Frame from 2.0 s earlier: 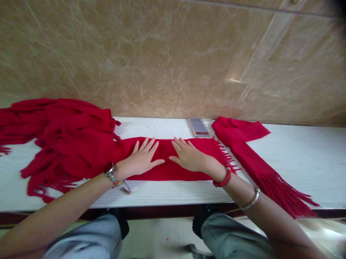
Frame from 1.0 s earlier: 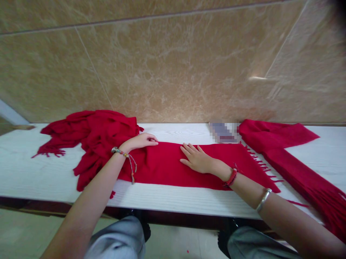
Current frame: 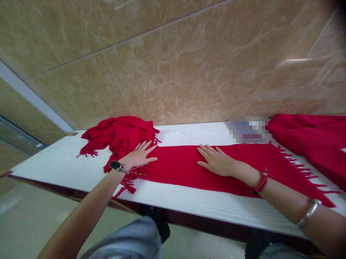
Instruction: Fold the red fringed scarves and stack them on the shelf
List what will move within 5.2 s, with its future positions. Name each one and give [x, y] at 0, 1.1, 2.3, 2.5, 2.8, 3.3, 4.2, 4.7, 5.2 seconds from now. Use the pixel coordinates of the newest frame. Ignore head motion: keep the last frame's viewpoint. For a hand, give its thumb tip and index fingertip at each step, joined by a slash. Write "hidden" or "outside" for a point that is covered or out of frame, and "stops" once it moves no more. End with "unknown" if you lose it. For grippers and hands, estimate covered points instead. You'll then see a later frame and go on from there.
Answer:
left hand: [155, 158]/[155, 146] [160, 180]/[165, 173] [158, 171]/[164, 172] [162, 174]/[167, 175] [164, 176]/[168, 179] [162, 178]/[166, 181] [150, 174]/[159, 174] [149, 174]/[157, 175] [153, 178]/[157, 182]
right hand: [198, 163]/[197, 150] [190, 183]/[183, 183] [195, 177]/[193, 178] [198, 179]/[196, 184] [198, 182]/[198, 191] [199, 181]/[199, 188] [199, 184]/[185, 178] [199, 184]/[186, 178] [194, 187]/[182, 182]

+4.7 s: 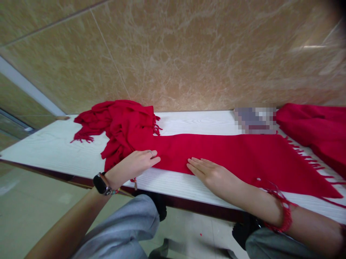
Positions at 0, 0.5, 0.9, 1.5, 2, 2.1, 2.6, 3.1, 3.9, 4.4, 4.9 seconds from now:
red fringed scarf: [185, 153] [184, 152] [184, 151] [181, 162] [175, 158] [175, 155] [177, 152] [177, 152] [177, 151] [180, 155] [180, 155]
left hand: [149, 161]/[156, 162] [153, 165]/[157, 169] [153, 167]/[156, 171] [169, 151]/[163, 139] [160, 143]/[161, 141] [162, 142]/[159, 140] [164, 143]/[163, 139] [165, 140]/[161, 136] [162, 133]/[160, 134] [155, 143]/[161, 136] [164, 153]/[168, 143]
right hand: [201, 172]/[187, 166] [196, 175]/[183, 169] [198, 175]/[184, 169] [176, 157]/[175, 142] [178, 155]/[176, 142] [177, 155]/[175, 143] [177, 154]/[175, 143] [177, 154]/[175, 143] [177, 154]/[175, 143] [177, 155]/[173, 144] [179, 155]/[171, 148]

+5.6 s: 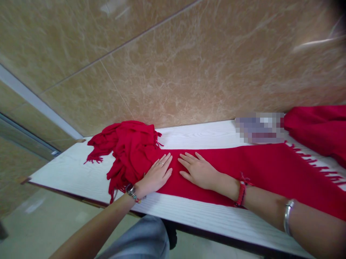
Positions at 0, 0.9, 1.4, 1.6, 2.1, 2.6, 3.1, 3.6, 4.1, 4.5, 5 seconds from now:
red fringed scarf: [176, 175] [176, 175] [176, 175] [176, 175] [176, 175] [176, 175] [176, 175] [176, 175] [187, 176] [186, 173] [186, 173]
left hand: [172, 171]/[173, 158] [180, 161]/[182, 151] [183, 166]/[184, 154] [184, 168]/[185, 156] [213, 166]/[210, 151] [217, 169]/[212, 153] [208, 167]/[207, 153] [188, 160]/[188, 148] [185, 151]/[186, 150] [186, 150]/[187, 150] [189, 147]/[191, 147]
right hand: [181, 172]/[178, 159] [187, 166]/[187, 153] [189, 175]/[188, 158] [207, 176]/[204, 159] [225, 162]/[224, 148] [268, 163]/[260, 151] [259, 170]/[252, 155] [205, 196]/[196, 189] [199, 199]/[188, 198] [196, 194]/[195, 196] [194, 189]/[194, 197]

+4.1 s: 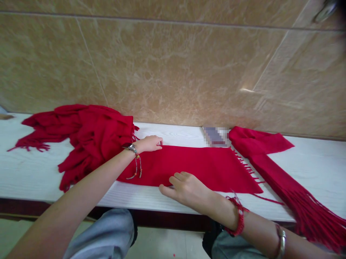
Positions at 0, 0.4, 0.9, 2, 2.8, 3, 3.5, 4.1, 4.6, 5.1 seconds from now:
red fringed scarf: [168, 165] [166, 162] [167, 162] [218, 165] [217, 159] [215, 163] [216, 167] [222, 163] [221, 164] [220, 156]
left hand: [161, 148]/[162, 147] [162, 147]/[162, 147] [165, 144]/[167, 145] [231, 140]/[231, 140] unknown
right hand: [171, 188]/[161, 188] [169, 183]/[167, 186] [168, 178]/[167, 186] [259, 179]/[247, 168] [266, 177]/[249, 167] [262, 182]/[246, 171] [265, 183]/[248, 173] [262, 182]/[245, 174] [263, 182]/[247, 170] [260, 183]/[244, 172]

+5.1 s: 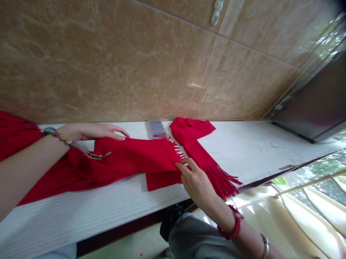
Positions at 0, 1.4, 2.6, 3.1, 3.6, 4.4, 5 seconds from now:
red fringed scarf: [138, 157] [143, 171] [144, 175] [138, 169] [132, 168] [127, 157] [139, 155]
left hand: [128, 141]/[131, 141] [156, 140]/[161, 140] [166, 163]/[166, 145] [128, 161]/[133, 147] unknown
right hand: [184, 171]/[174, 164] [187, 169]/[178, 161] [184, 171]/[171, 164] [170, 158]/[163, 152] [174, 148]/[170, 143] [152, 161]/[146, 155] [169, 175]/[163, 171]

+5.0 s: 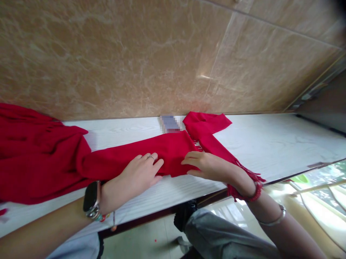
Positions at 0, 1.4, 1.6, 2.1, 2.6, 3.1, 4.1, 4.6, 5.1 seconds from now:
red fringed scarf: [157, 150] [151, 150] [150, 151] [150, 154] [149, 157] [148, 158] [130, 170] [130, 170] [107, 176]
left hand: [157, 172]/[160, 163] [166, 168]/[170, 162] [167, 170]/[172, 165] [162, 170]/[168, 170] [159, 174]/[171, 172] [166, 177]/[174, 174] [169, 165]/[159, 146] [135, 164]/[134, 146] [41, 151]/[37, 137]
right hand: [187, 170]/[180, 166] [194, 159]/[195, 161] [196, 158]/[197, 162] [197, 159]/[198, 163] [204, 165]/[199, 164] [206, 167]/[198, 165] [170, 150]/[169, 137] [159, 155]/[156, 142] [88, 179]/[92, 160]

